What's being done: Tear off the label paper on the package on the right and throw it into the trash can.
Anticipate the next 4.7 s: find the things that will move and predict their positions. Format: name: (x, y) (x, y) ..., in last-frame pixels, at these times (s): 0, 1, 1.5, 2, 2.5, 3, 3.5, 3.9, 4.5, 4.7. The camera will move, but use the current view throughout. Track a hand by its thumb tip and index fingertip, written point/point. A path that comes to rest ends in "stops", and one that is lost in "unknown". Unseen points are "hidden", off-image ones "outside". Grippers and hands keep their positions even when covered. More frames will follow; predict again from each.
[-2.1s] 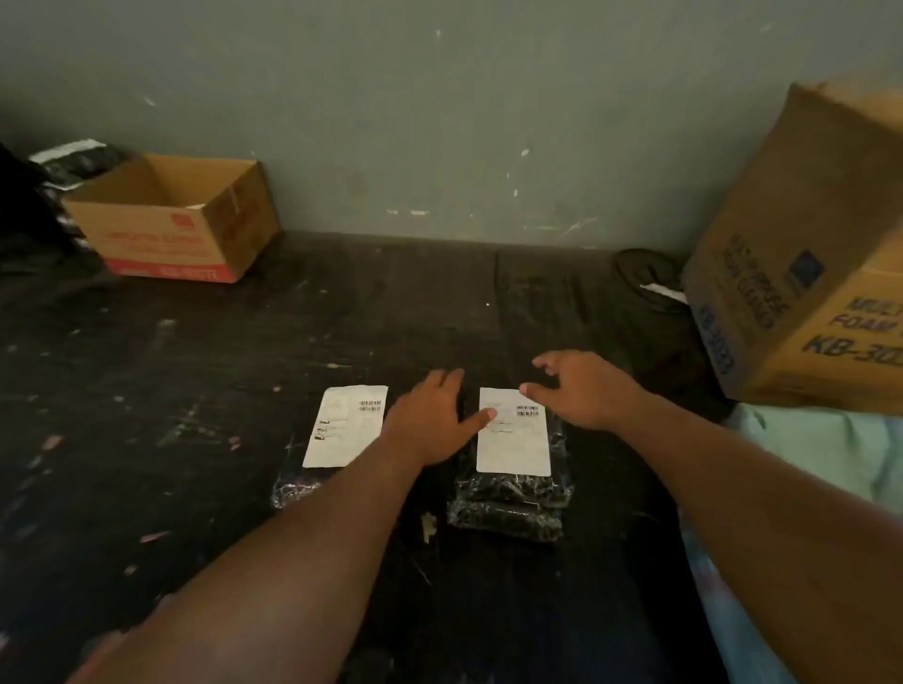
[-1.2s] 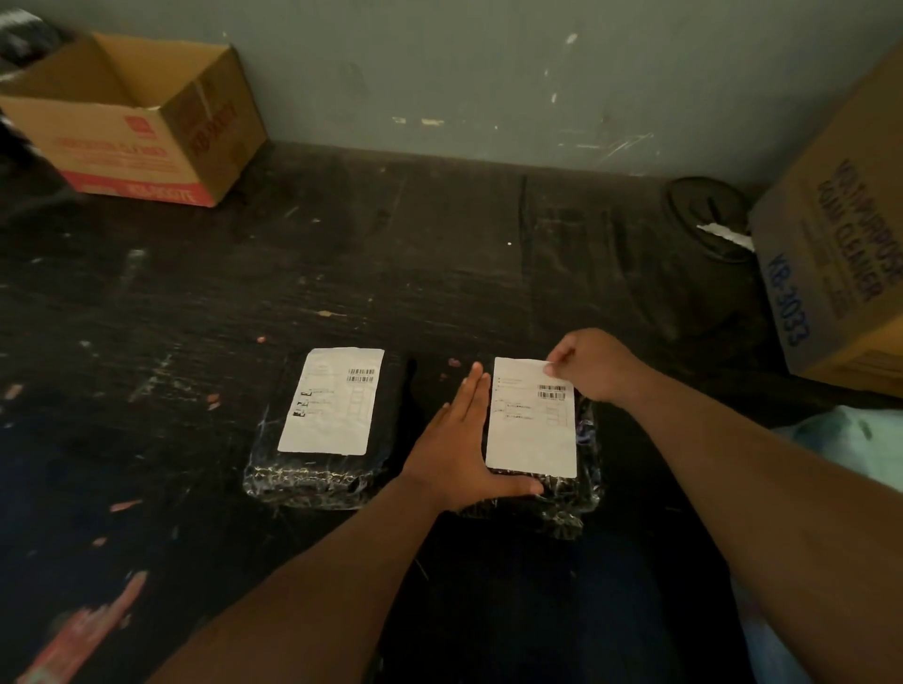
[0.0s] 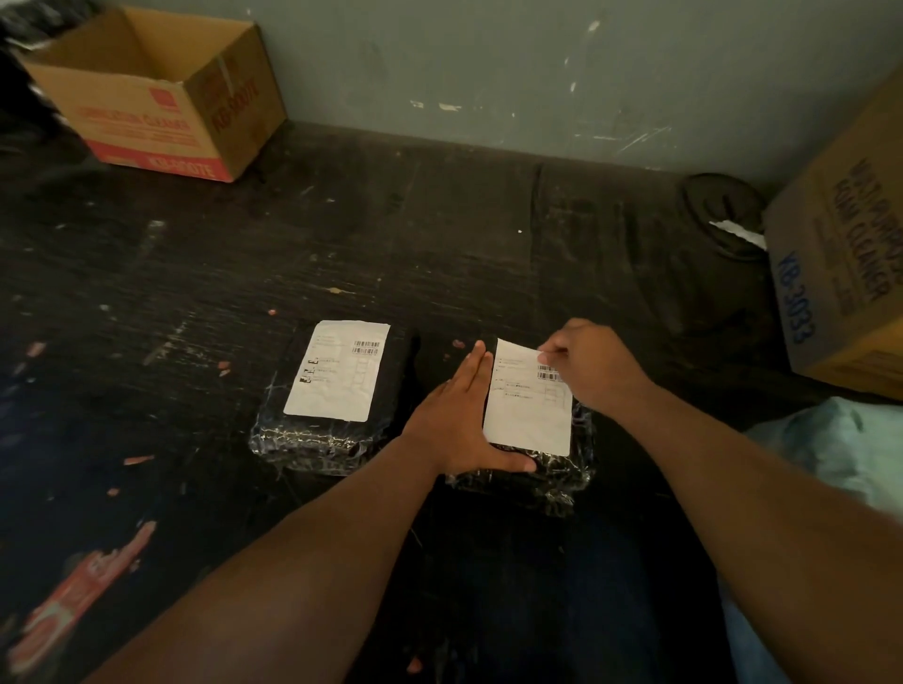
white shipping label: (529, 399) (525, 407) (522, 409) (527, 410) (670, 382) outside outside outside outside outside
left hand: (532, 466)/(490, 347) (523, 471)/(492, 351) (532, 468)/(506, 353) (529, 467)/(521, 366) (558, 454)/(523, 357) outside outside outside outside outside
right hand: (542, 351)/(538, 348) (544, 361)/(542, 355) (554, 349)/(548, 348) (573, 349)/(568, 345) (759, 331)/(738, 329) outside outside outside outside outside

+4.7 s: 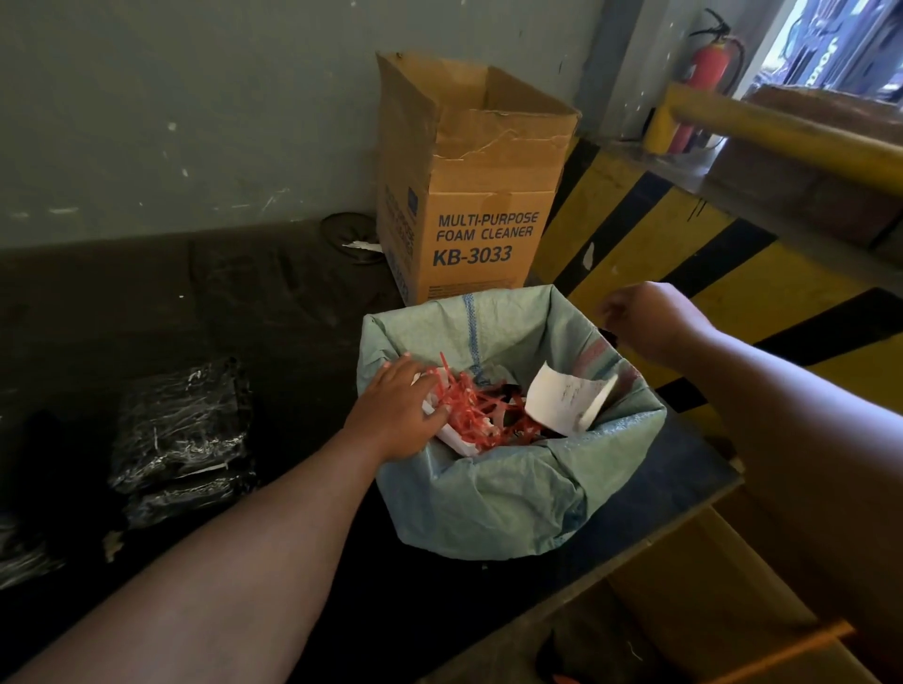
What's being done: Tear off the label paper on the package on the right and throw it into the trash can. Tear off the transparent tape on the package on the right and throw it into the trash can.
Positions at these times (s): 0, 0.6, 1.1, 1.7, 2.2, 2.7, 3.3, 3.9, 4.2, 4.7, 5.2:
small piece of transparent tape: hidden hidden hidden (201, 371) (202, 374) (201, 371) (200, 368) (278, 317) (417, 312) (521, 334) (523, 320)
left hand: (446, 402)/(439, 369) (282, 393)/(251, 355) (152, 423)/(117, 394) (205, 396)/(185, 363) (205, 396)/(189, 363) (205, 396)/(193, 361) (205, 395)/(190, 361) (233, 382)/(214, 346) (376, 368)/(355, 326) (446, 399)/(403, 348) (444, 409)/(393, 345)
right hand: (610, 313)/(597, 307) (331, 340)/(334, 326) (193, 385)/(204, 367) (205, 366)/(205, 367) (207, 363)/(209, 370) (214, 369)/(201, 374) (201, 362)/(197, 369) (287, 326)/(278, 322) (413, 333)/(421, 313) (516, 333)/(523, 332) (517, 318)/(530, 323)

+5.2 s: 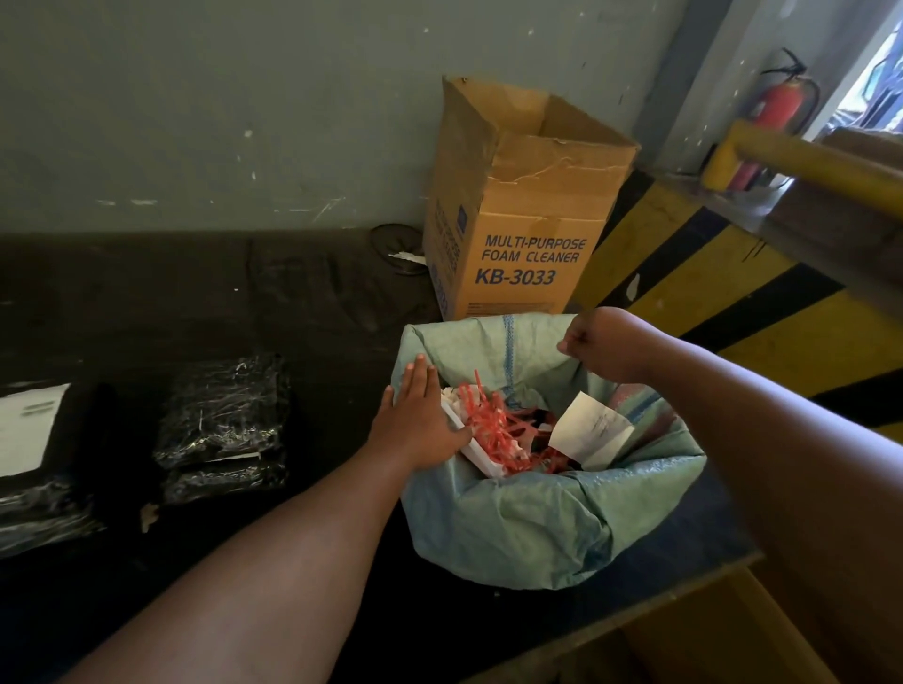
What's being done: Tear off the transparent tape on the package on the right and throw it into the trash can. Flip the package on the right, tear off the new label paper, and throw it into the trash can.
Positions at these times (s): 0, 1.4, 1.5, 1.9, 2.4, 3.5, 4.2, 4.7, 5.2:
black plastic-wrapped package: (223, 410) (223, 410) (223, 410) (223, 410) (216, 407) (223, 574) (238, 583) (249, 601) (249, 601)
left hand: (474, 426)/(430, 357) (463, 403)/(435, 352) (438, 378)/(411, 335) (220, 397)/(192, 369) (160, 582)/(134, 535) (136, 617)/(121, 571) (139, 594)/(131, 560) (207, 472)/(176, 433) (239, 452)/(196, 401)
right hand: (557, 344)/(570, 350) (509, 336)/(517, 330) (465, 331)/(482, 317) (268, 371)/(289, 351) (227, 406)/(266, 370) (243, 583)/(259, 537) (248, 573)/(273, 539) (234, 435)/(246, 423) (242, 391)/(249, 377)

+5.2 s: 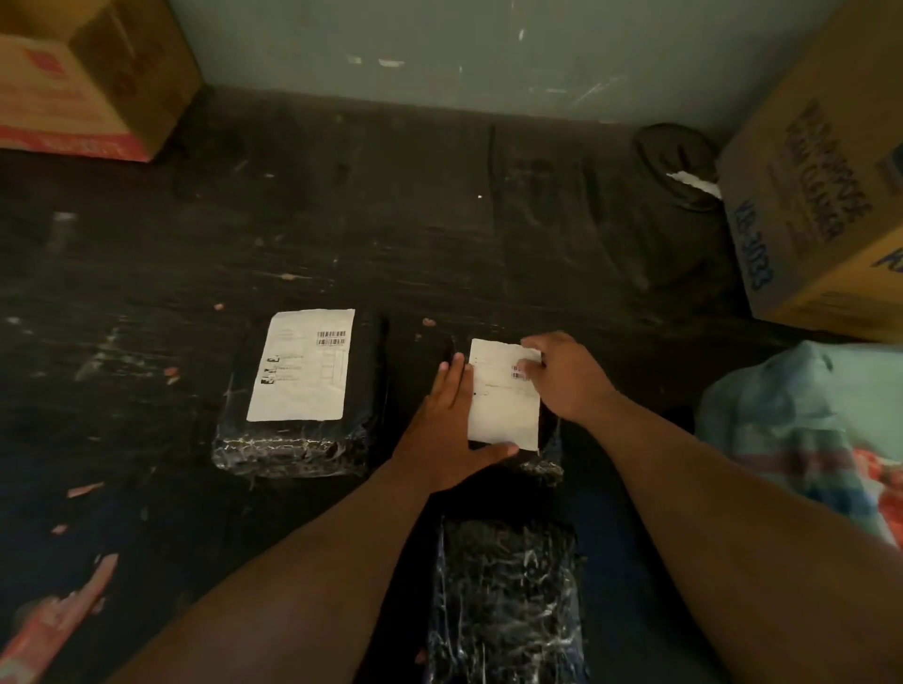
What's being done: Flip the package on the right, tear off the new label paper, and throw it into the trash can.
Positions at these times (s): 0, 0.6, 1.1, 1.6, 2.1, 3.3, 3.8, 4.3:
smaller white shipping label: (504, 394) (504, 394) (504, 394) (505, 402) (507, 399) (506, 400) (505, 411) (505, 420)
left hand: (517, 443)/(466, 358) (522, 453)/(459, 364) (522, 452)/(459, 363) (522, 456)/(459, 363) (526, 463)/(460, 363) stops
right hand: (519, 360)/(521, 338) (517, 356)/(516, 348) (515, 351)/(513, 313) (516, 356)/(507, 351) (523, 352)/(517, 323) (522, 361)/(518, 322) (518, 369)/(509, 360) (515, 379)/(507, 374)

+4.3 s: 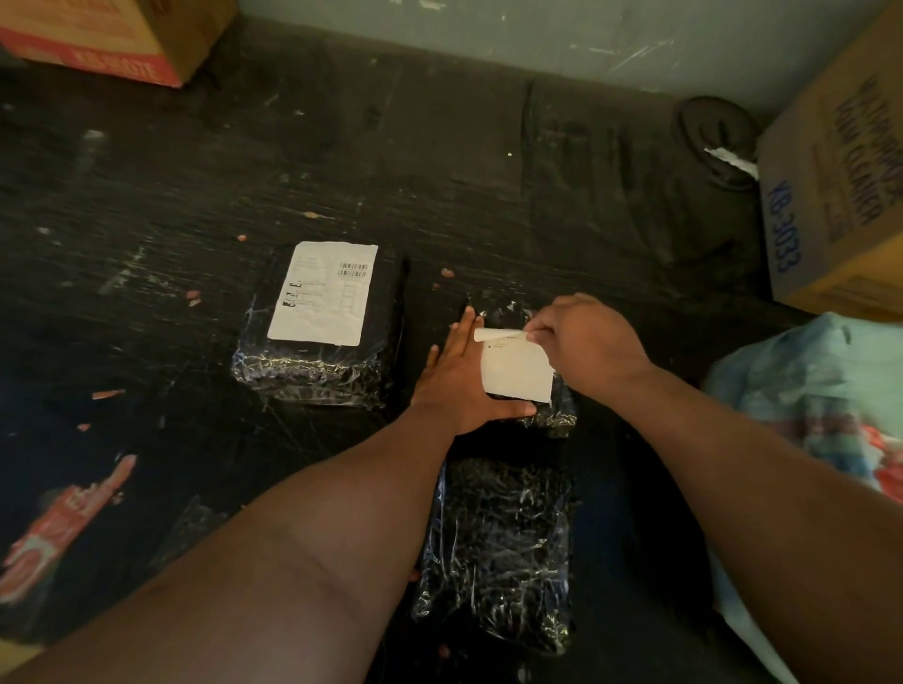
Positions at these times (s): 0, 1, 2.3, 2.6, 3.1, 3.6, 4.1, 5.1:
smaller white shipping label: (516, 364) (519, 364) (519, 384) (520, 393) (537, 412) (614, 342) outside outside
left hand: (532, 412)/(477, 317) (520, 411)/(485, 316) (518, 416)/(489, 318) (517, 417)/(488, 318) (505, 419)/(488, 317) (524, 415)/(495, 325) (777, 460)/(748, 368) outside
right hand: (530, 326)/(522, 322) (555, 324)/(545, 308) (553, 363)/(544, 358) (563, 371)/(549, 366) (581, 377)/(569, 365) (668, 316)/(655, 277) outside outside

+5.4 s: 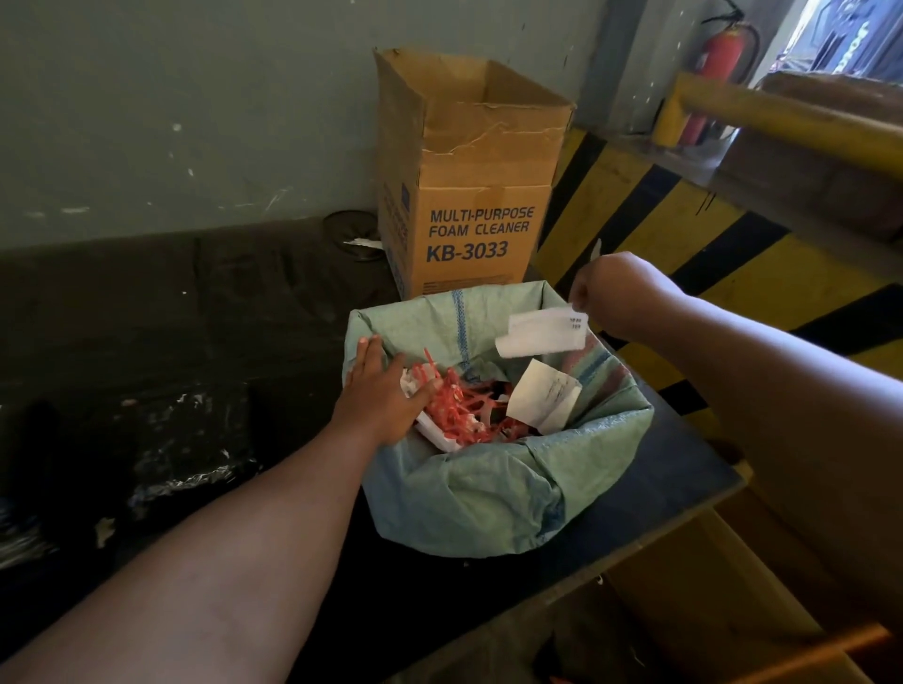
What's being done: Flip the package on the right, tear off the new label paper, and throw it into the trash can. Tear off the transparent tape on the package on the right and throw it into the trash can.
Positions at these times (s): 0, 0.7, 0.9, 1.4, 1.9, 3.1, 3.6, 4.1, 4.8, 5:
smaller white shipping label: (545, 333) (576, 359) (556, 338) (572, 360) (561, 353) hidden hidden hidden hidden hidden
left hand: (438, 377)/(404, 349) (439, 380)/(401, 349) (439, 381)/(400, 349) (436, 384)/(401, 352) (434, 388)/(404, 354) (180, 435)/(160, 416) (190, 425)/(159, 395) stops
right hand: (587, 296)/(582, 294) (590, 309)/(581, 308) (590, 315)/(582, 308) (591, 317)/(581, 318) (579, 308)/(575, 300) (179, 411)/(189, 401) (188, 387)/(189, 392) (184, 386)/(181, 399) (188, 384)/(184, 397) (189, 386)/(188, 401)

